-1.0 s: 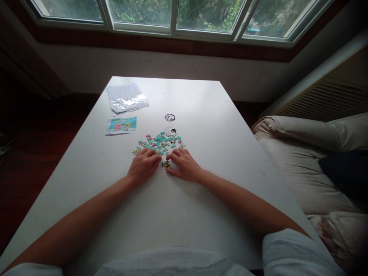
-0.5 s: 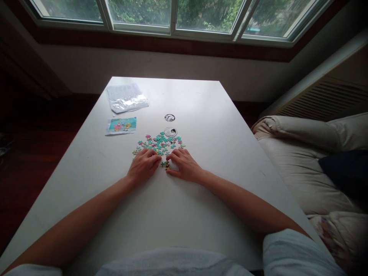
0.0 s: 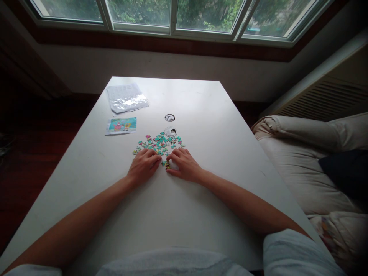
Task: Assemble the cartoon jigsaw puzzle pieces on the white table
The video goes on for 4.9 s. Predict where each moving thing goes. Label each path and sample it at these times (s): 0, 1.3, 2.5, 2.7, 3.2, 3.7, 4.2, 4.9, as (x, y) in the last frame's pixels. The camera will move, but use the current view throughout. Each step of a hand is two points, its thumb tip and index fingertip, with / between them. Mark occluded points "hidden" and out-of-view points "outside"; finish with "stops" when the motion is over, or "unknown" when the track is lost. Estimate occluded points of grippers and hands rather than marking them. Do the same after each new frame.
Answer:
joined yellow and teal puzzle section: (166, 164) (169, 167) (173, 169) (170, 166) stops
left hand: (160, 161)/(162, 161) (165, 170)/(170, 169) (167, 176)/(175, 172) (161, 159)/(165, 156) (157, 140)/(158, 139) (157, 140)/(158, 140) (157, 136)/(159, 133) (149, 131)/(151, 131)
right hand: (168, 171)/(168, 162) (184, 148)/(183, 150) (185, 145)/(183, 141) (185, 145)/(183, 141) (185, 145)/(183, 141) (189, 141)/(186, 140) (187, 143)/(185, 140) (184, 147)/(181, 145)

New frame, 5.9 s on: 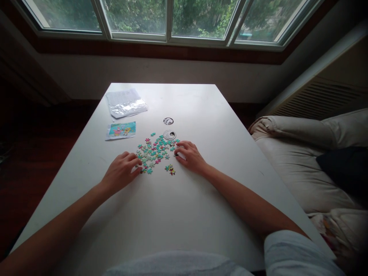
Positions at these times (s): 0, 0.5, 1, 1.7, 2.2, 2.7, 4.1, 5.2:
green and yellow puzzle piece: (141, 171) (144, 173) (146, 180) (163, 177) (164, 176) (168, 173) hidden hidden
left hand: (142, 168)/(141, 167) (141, 175)/(141, 175) (144, 181)/(142, 181) (157, 173)/(160, 174) (160, 178)/(164, 175) (164, 176)/(168, 172) (164, 180)/(167, 177) (166, 180)/(170, 178)
right hand: (177, 157)/(175, 155) (178, 157)/(176, 154) (178, 157)/(176, 154) (178, 158)/(176, 155) (177, 157)/(176, 154) (176, 174)/(171, 165) (172, 176)/(169, 165) (177, 159)/(175, 158)

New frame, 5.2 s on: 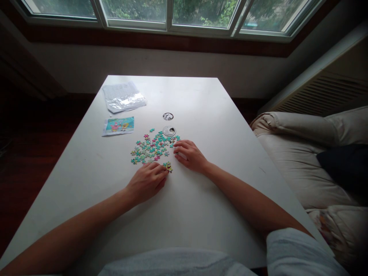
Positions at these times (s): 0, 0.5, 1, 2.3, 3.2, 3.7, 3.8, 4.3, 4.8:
joined yellow and teal puzzle section: (168, 166) (168, 166) (169, 163) (167, 159) stops
dark patterned puzzle piece: hidden hidden (176, 152) (171, 161) (170, 164) stops
left hand: (165, 178)/(169, 176) (165, 178)/(169, 176) (163, 177)/(171, 171) (162, 173)/(167, 166) (162, 173)/(168, 165) (161, 168)/(167, 164) stops
right hand: (177, 156)/(175, 155) (178, 155)/(175, 154) (182, 150)/(179, 149) (172, 161)/(171, 162) (171, 167)/(169, 164) (171, 168)/(171, 163) (171, 169)/(171, 165) (169, 168)/(169, 164) (170, 167)/(170, 165)

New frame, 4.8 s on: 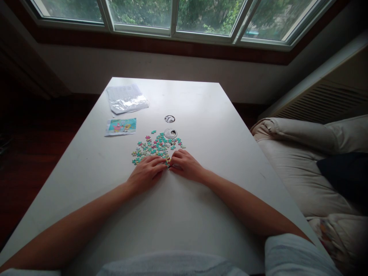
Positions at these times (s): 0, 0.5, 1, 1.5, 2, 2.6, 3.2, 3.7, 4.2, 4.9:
joined yellow and teal puzzle section: (168, 161) (168, 161) (168, 162) (169, 167) stops
left hand: (162, 171)/(169, 169) (162, 169)/(167, 167) (164, 171)/(169, 170) (164, 177)/(169, 176) (162, 170)/(166, 161) (160, 167)/(166, 162) (159, 164)/(162, 155) (159, 162)/(161, 159) (160, 162)/(161, 161) (159, 164)/(161, 163)
right hand: (170, 168)/(171, 167) (171, 169)/(171, 168) (180, 154)/(179, 157) (184, 149)/(182, 150) (183, 150)/(182, 151) (183, 150)/(182, 151) (182, 150)/(181, 152) (182, 151)/(182, 152) (182, 151)/(181, 153) (180, 153)/(180, 155)

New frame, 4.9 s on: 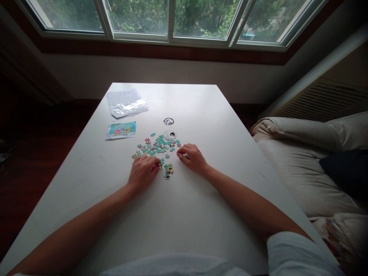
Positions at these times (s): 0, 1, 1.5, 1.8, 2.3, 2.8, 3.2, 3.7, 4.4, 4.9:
yellow patterned puzzle piece: (160, 166) (172, 165) (171, 165) (172, 165) (171, 165) (172, 165) (172, 166) (172, 166) hidden hidden
left hand: (158, 166)/(160, 165) (168, 179)/(170, 179) (167, 179)/(171, 178) (167, 178)/(170, 177) (167, 178)/(171, 178) (167, 178)/(171, 178) (167, 179)/(171, 178) stops
right hand: (179, 155)/(179, 157) (175, 165)/(174, 166) stops

